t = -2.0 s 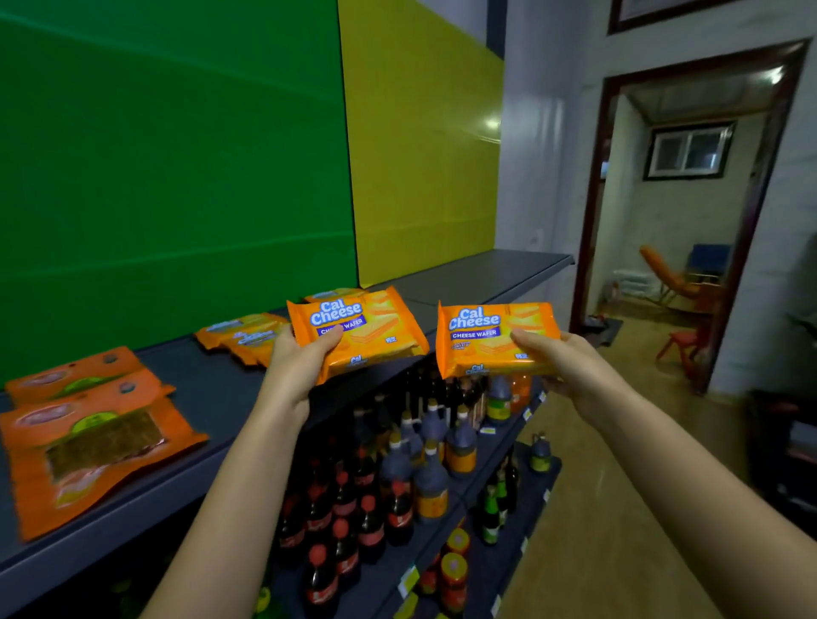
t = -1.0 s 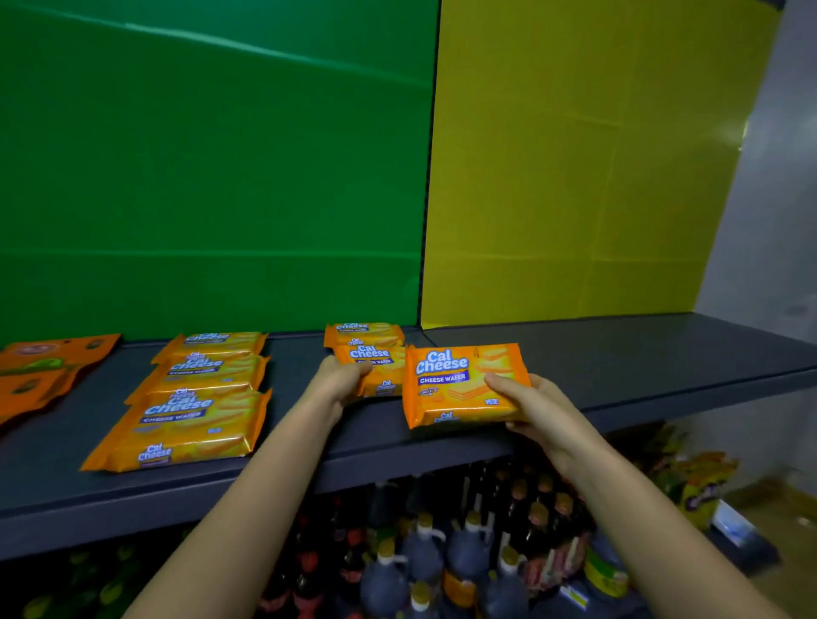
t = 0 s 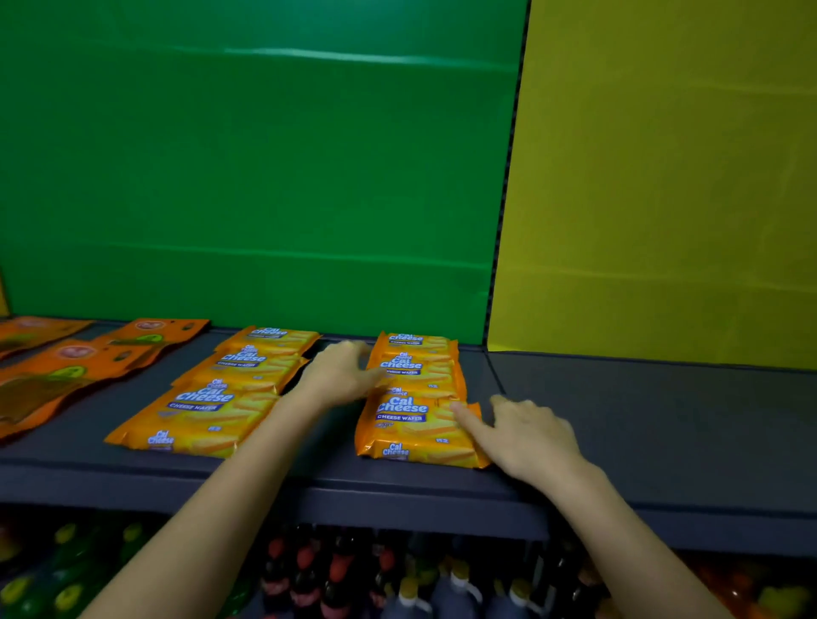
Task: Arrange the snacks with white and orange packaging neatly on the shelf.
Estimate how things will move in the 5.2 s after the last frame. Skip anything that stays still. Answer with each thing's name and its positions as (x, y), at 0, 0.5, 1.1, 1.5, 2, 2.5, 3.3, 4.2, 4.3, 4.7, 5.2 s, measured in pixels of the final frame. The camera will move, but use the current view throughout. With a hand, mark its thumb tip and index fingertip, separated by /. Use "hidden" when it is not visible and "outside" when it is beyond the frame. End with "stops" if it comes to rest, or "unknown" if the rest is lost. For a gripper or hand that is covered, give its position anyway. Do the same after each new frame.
left hand: (389, 363)/(367, 357) (59, 456)/(46, 438) outside outside outside outside outside outside outside outside outside
right hand: (455, 400)/(491, 406) (281, 400)/(289, 373) outside outside outside outside outside outside outside outside outside

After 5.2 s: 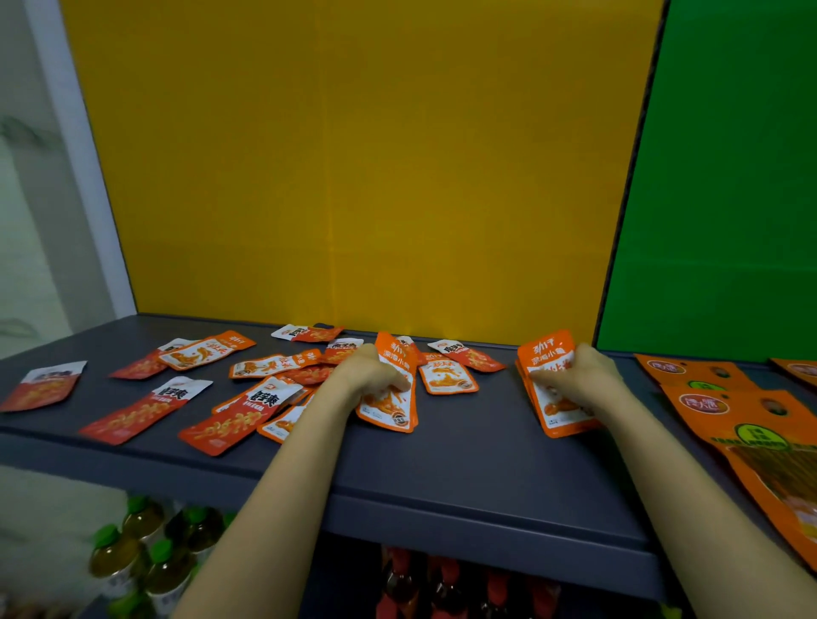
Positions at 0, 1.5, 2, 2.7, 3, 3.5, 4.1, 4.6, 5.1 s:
white and orange snack sachet: (559, 383) (473, 378) (565, 371) hidden hidden hidden hidden hidden outside
white and orange snack sachet: (526, 376) (475, 421) (522, 381) outside hidden hidden hidden hidden outside
white and orange snack sachet: (447, 375) (437, 370) (533, 310) outside hidden hidden hidden hidden outside
white and orange snack sachet: (391, 385) (323, 391) (401, 354) outside outside hidden hidden outside outside
white and orange snack sachet: hidden (353, 383) (434, 366) outside outside hidden hidden hidden hidden
white and orange snack sachet: (286, 419) hidden (421, 407) hidden hidden hidden hidden hidden hidden
left hand: (410, 382)/(394, 373) (350, 388)/(334, 365) (428, 342)/(423, 326) outside outside unknown
right hand: (530, 370)/(565, 359) (451, 371)/(485, 351) (535, 342)/(544, 328) outside unknown

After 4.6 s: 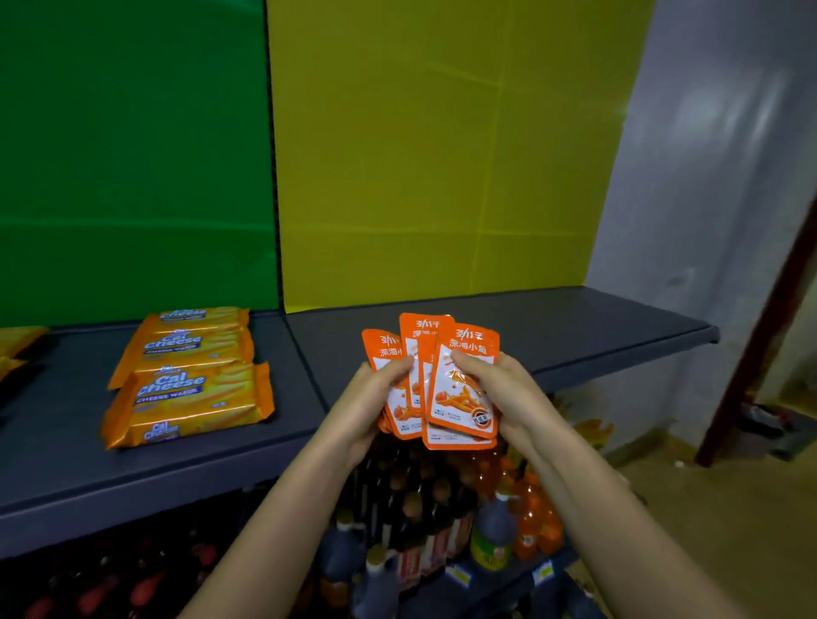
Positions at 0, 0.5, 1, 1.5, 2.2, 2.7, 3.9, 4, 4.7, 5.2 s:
white and orange snack sachet: (463, 379) (388, 334) (361, 311) (342, 319) stops
white and orange snack sachet: (449, 437) (368, 370) (302, 301) (300, 305) (317, 309) (351, 300) (370, 347) stops
white and orange snack sachet: (423, 351) (343, 305) (271, 263) (272, 268) (287, 272) (312, 288) (335, 305) (340, 304) (386, 377) (386, 383)
white and orange snack sachet: (393, 383) (327, 319) (251, 278) (255, 281) (270, 284) (283, 274) (304, 289) (304, 285) (306, 297) (361, 298)
white and orange snack sachet: hidden hidden hidden hidden hidden hidden hidden hidden (321, 283) (376, 289)
left hand: (418, 356)/(430, 364) (359, 313)/(363, 311) (286, 282)/(288, 284) (287, 287)/(288, 292) (302, 292)/(304, 295) (312, 286)/(317, 289) (337, 302)/(333, 298) (329, 294)/(330, 296) (319, 287)/(319, 291) (370, 292)/(367, 296)
right hand: (447, 348)/(442, 352) (374, 309)/(367, 312) (356, 309)/(357, 307) (340, 312)/(356, 312) (346, 269)/(347, 301) (355, 281)/(360, 307) (343, 299)/(355, 320) (349, 297)/(351, 312) (383, 361)/(414, 368) (394, 292)/(403, 315)

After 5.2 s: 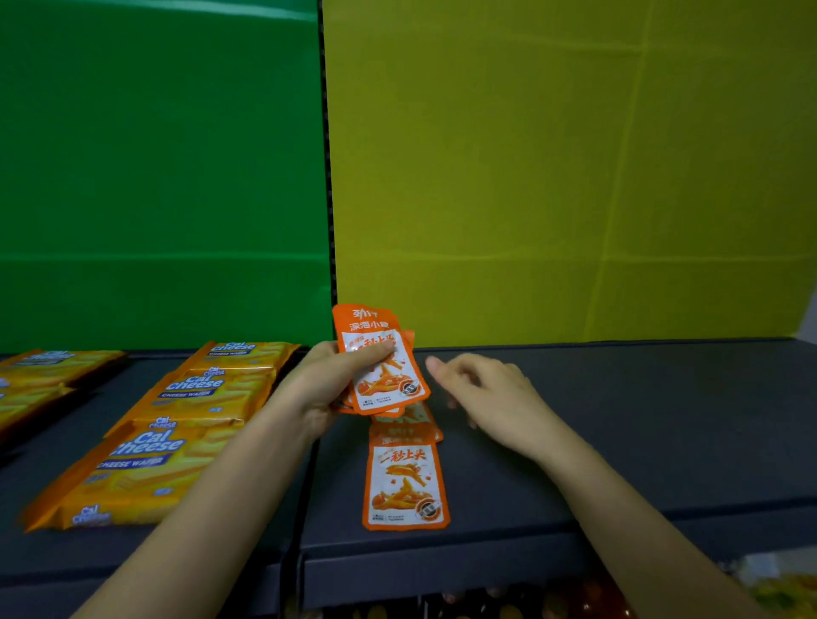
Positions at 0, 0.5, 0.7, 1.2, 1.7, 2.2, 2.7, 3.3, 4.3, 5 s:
white and orange snack sachet: (379, 359) (476, 348) (508, 329) (475, 364) (481, 364) (481, 364) (481, 364) (481, 364) (481, 364) hidden
white and orange snack sachet: (407, 345) (495, 351) (465, 334) (451, 331) (476, 338) (547, 339) (555, 396) (583, 411) (583, 411) hidden
white and orange snack sachet: hidden (456, 397) (422, 373) (407, 372) (428, 385) (441, 366) (439, 361) (518, 444) (543, 464) hidden
left hand: (398, 349)/(395, 353) (445, 350)/(457, 349) (411, 341)/(420, 342) (404, 341)/(411, 348) (426, 348)/(430, 353) (440, 338)/(441, 344) (434, 337)/(433, 344) (511, 409)/(507, 409) (483, 408)/(455, 399) unknown
right hand: (421, 355)/(438, 388) (478, 354)/(470, 356) (514, 328)/(503, 331) (487, 350)/(501, 353) (484, 339)/(510, 357) (487, 334)/(500, 358) (507, 386)/(535, 407) (519, 383)/(545, 401) (565, 384)/(563, 388) outside

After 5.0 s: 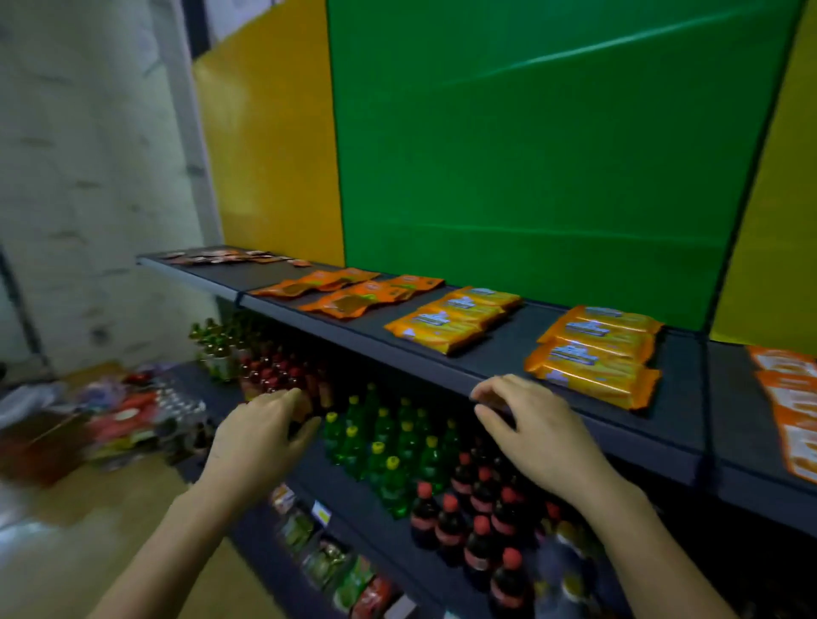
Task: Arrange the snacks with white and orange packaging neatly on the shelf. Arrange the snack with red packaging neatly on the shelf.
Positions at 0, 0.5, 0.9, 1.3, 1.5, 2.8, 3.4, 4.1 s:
white and orange snack sachet: hidden hidden hidden hidden hidden (200, 241) (229, 250) (225, 247)
white and orange snack sachet: hidden hidden hidden hidden hidden (204, 244) (226, 254) (235, 249)
left hand: (322, 408)/(306, 409) (176, 388)/(162, 388) (141, 335)/(133, 335) (118, 326)/(109, 329) (103, 309)/(98, 310) (195, 242)/(196, 244) (226, 252)/(229, 247) (227, 249)/(223, 244)
right hand: (472, 395)/(465, 386) (283, 362)/(285, 356) (225, 314)/(227, 312) (183, 310)/(186, 310) (162, 297)/(167, 298) (209, 246)/(214, 249) (225, 247)/(243, 252) (233, 251)/(249, 248)

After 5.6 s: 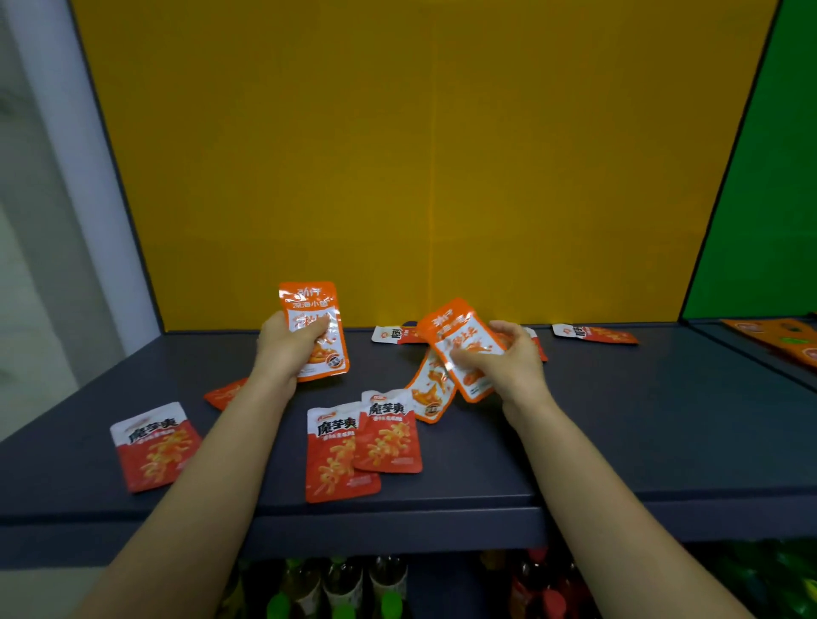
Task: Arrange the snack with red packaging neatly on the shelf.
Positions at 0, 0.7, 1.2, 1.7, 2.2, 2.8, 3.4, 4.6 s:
white and orange snack sachet: (314, 331) (387, 321) (756, 409) outside outside outside outside outside
white and orange snack sachet: (465, 347) (567, 328) outside hidden hidden hidden outside outside
white and orange snack sachet: (431, 387) (506, 353) outside outside hidden outside outside outside
left hand: (328, 318)/(321, 314) (391, 319)/(393, 307) (768, 404)/(770, 382) outside outside outside outside outside
right hand: (448, 351)/(481, 324) (547, 336)/(548, 327) outside outside unknown

